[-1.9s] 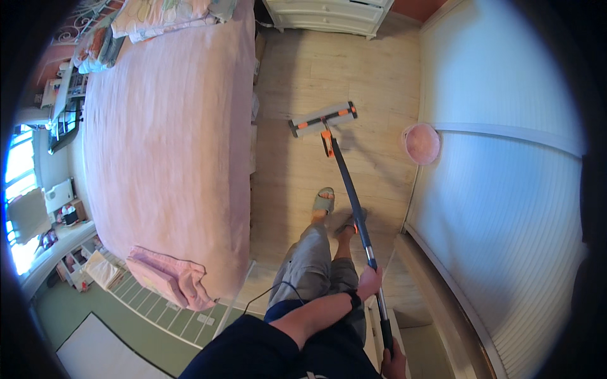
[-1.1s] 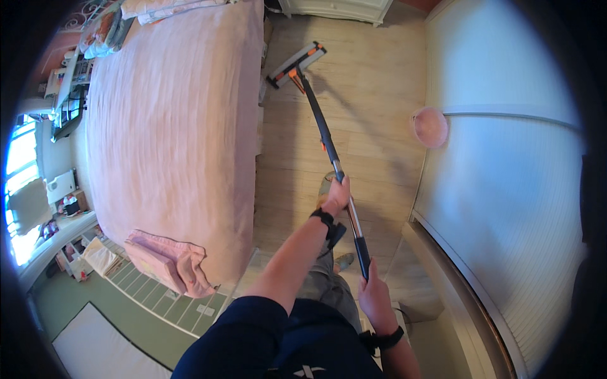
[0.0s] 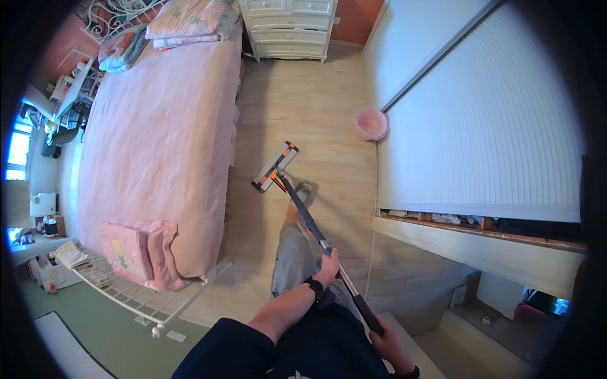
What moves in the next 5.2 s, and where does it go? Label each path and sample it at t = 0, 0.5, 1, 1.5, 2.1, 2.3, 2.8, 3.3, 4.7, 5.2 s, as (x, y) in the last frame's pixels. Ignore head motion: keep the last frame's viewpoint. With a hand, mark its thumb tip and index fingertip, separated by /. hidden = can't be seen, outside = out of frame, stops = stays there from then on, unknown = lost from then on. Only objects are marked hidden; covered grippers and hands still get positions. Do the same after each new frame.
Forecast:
black and orange flat mop: (303, 211) (286, 105) (332, 162) (342, 83) (328, 141) (335, 129) (307, 103) (301, 78) (302, 74) (354, 82)
left hand: (335, 248)/(335, 256) (305, 143)/(305, 152) (351, 226)/(340, 231) (344, 125)/(341, 132) (340, 202)/(335, 208) (337, 177)/(335, 184) (280, 104)/(286, 108) (271, 85)/(281, 89) (280, 83)/(287, 87) (376, 129)/(376, 133)
right hand: (372, 333)/(375, 317) (333, 188)/(337, 185) (371, 285)/(374, 278) (348, 152)/(347, 153) (366, 253)/(359, 253) (389, 233)/(383, 223) (432, 194)/(426, 188) (439, 137)/(434, 141) (424, 105)/(422, 111) (451, 105)/(429, 117)

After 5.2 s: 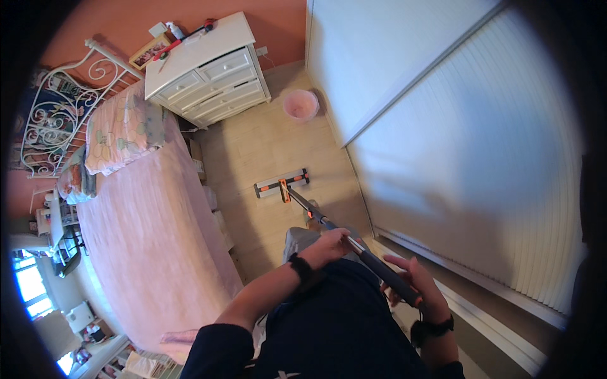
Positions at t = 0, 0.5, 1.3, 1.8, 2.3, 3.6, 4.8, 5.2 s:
black and orange flat mop: (310, 208) (318, 243) (279, 208) (322, 223) (345, 230) (347, 242) (368, 274) (365, 252)
left hand: (347, 229)/(348, 232) (334, 259)/(334, 266) (291, 224)/(295, 231) (335, 258)/(332, 259) (346, 267)/(338, 265) (333, 270)/(332, 269) (358, 302)/(348, 295) (338, 276)/(339, 275)
right hand: (411, 263)/(391, 258) (375, 342)/(369, 337) (334, 302)/(335, 287) (362, 331)/(360, 321) (359, 347)/(357, 336) (358, 343)/(353, 335) (362, 376)/outside (360, 353)/(355, 352)

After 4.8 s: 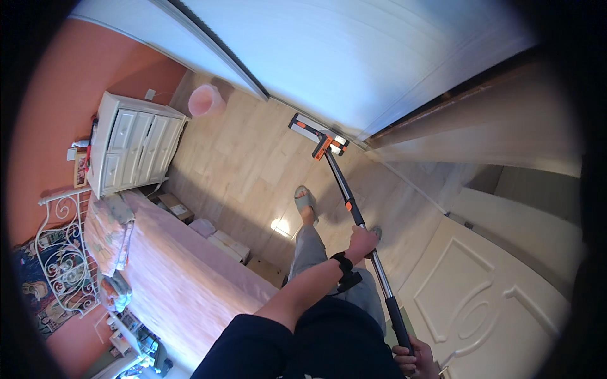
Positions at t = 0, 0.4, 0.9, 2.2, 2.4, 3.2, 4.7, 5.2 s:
black and orange flat mop: (346, 192) (325, 171) (385, 232) (289, 182) (348, 201) (320, 209) (326, 249) (405, 231)
left hand: (372, 231)/(358, 230) (335, 216)/(335, 214) (396, 275)/(387, 268) (331, 198)/(330, 203) (388, 213)/(392, 220) (367, 214)/(370, 221) (361, 226)/(371, 226) (440, 204)/(448, 201)
right hand: (410, 333)/(403, 345) (393, 301)/(383, 303) (425, 357)/(418, 361) (393, 265)/(393, 250) (462, 278)/(460, 266) (450, 272)/(447, 263) (451, 248)/(442, 237) (532, 213)/(522, 196)

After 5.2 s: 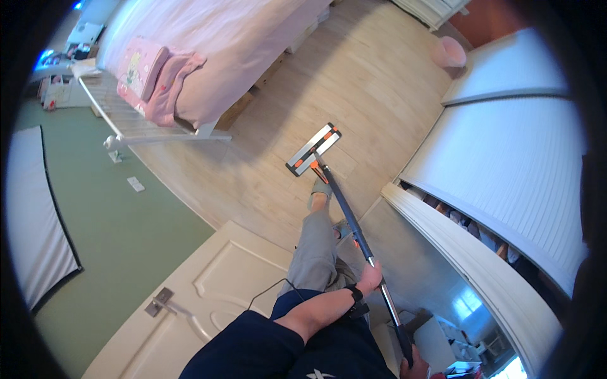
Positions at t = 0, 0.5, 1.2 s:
black and orange flat mop: (353, 223) (280, 151) (273, 168)
left hand: (376, 258)/(374, 268) (318, 178)/(324, 188) (315, 160)/(321, 160)
right hand: (400, 357)/(411, 342) (364, 284)/(372, 260) (377, 300)/(375, 258)

